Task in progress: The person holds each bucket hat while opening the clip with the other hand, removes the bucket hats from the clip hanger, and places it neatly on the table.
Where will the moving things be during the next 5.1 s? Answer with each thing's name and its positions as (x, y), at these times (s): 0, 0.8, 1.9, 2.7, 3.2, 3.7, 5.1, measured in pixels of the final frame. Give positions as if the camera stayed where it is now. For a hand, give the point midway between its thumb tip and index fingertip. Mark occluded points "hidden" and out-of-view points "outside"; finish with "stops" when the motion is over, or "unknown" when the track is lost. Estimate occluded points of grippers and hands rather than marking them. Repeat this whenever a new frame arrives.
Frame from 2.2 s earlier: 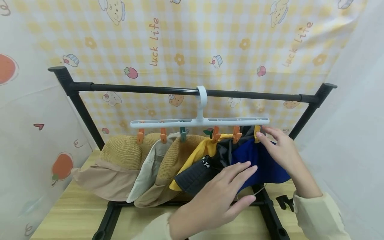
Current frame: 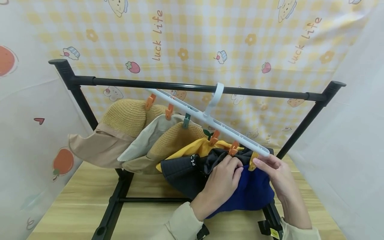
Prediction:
blue bucket hat: (251, 191) (240, 198) (143, 202) (46, 196) (92, 178) (93, 179) (94, 171)
white clip hanger: (206, 118) (205, 117) (212, 118) (219, 118) stops
left hand: (241, 170) (235, 175) (130, 181) (26, 174) (67, 159) (70, 186) (98, 190)
right hand: (253, 159) (249, 160) (259, 156) (265, 157) (266, 158) (267, 158) (272, 158)

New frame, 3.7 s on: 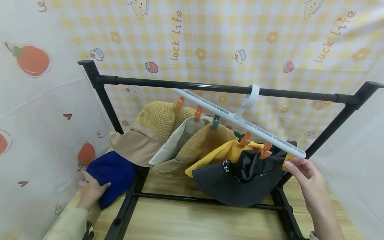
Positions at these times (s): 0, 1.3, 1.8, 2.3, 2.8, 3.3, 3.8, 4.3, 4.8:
blue bucket hat: (113, 175) (114, 167) (110, 170) stops
dark gray lettered bucket hat: (242, 177) (242, 177) (242, 177) (258, 177) (260, 180) (256, 180) (245, 184) (236, 186) (237, 186)
white clip hanger: (238, 119) (240, 119) (240, 119) (241, 120) (242, 119) (240, 120) (233, 120) (218, 119) (218, 119)
left hand: (92, 180) (117, 185) (158, 178) (251, 177) (260, 164) (253, 163) (247, 162) (233, 160) (237, 158)
right hand: (289, 163) (294, 163) (294, 164) (295, 167) (294, 168) (287, 175) (264, 153) (248, 150) (248, 148)

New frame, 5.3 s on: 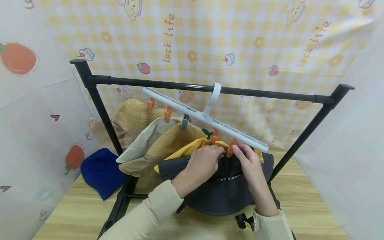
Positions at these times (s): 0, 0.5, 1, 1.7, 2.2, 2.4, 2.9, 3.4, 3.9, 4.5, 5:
dark gray lettered bucket hat: (220, 183) (221, 184) (219, 185) (209, 187) (182, 192) (158, 194) (107, 210) (90, 217) (97, 210) (104, 211) (108, 209)
white clip hanger: (205, 117) (206, 117) (206, 117) (208, 117) (215, 118) (220, 118) (225, 119) (227, 119) stops
left hand: (223, 156) (224, 156) (221, 160) (207, 162) (167, 170) (145, 173) (87, 190) (59, 200) (86, 186) (90, 188) (83, 185)
right hand: (232, 145) (234, 145) (234, 142) (237, 143) (247, 145) (250, 146) (255, 146) (257, 147) stops

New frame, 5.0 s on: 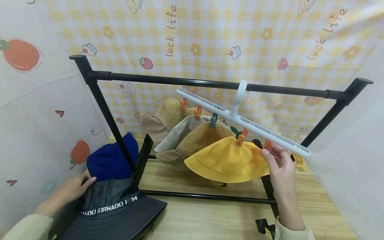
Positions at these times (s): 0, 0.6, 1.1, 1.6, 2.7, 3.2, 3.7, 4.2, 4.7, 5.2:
dark gray lettered bucket hat: (108, 209) (87, 211) stops
yellow bucket hat with sprout: (231, 161) (231, 161) (231, 161) (232, 163) (237, 176) (233, 179) (234, 177) (234, 175) (233, 168) (232, 170)
left hand: (89, 181) (110, 163) (181, 149) (219, 143) (228, 153) (228, 156) (231, 157) (229, 156) (231, 146) (234, 143)
right hand: (264, 146) (264, 147) (264, 148) (263, 148) (259, 170) (240, 154) (250, 141) (247, 137) stops

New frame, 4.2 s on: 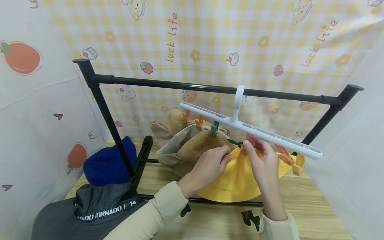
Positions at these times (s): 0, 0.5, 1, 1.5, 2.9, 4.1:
yellow bucket hat with sprout: (236, 177) (235, 169) (234, 171) (233, 172) (230, 176) (221, 179)
left hand: (230, 158) (231, 148) (234, 146) (234, 146) (233, 148) (219, 155)

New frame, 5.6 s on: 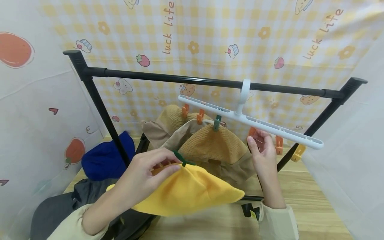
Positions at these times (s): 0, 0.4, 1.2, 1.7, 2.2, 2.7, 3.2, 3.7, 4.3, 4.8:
yellow bucket hat with sprout: (180, 191) (180, 212) (174, 212) (172, 212) (180, 218) (165, 218) stops
left hand: (178, 168) (179, 189) (174, 189) (170, 188) (178, 197) (164, 200) (156, 195) (156, 190) (188, 144) (215, 118)

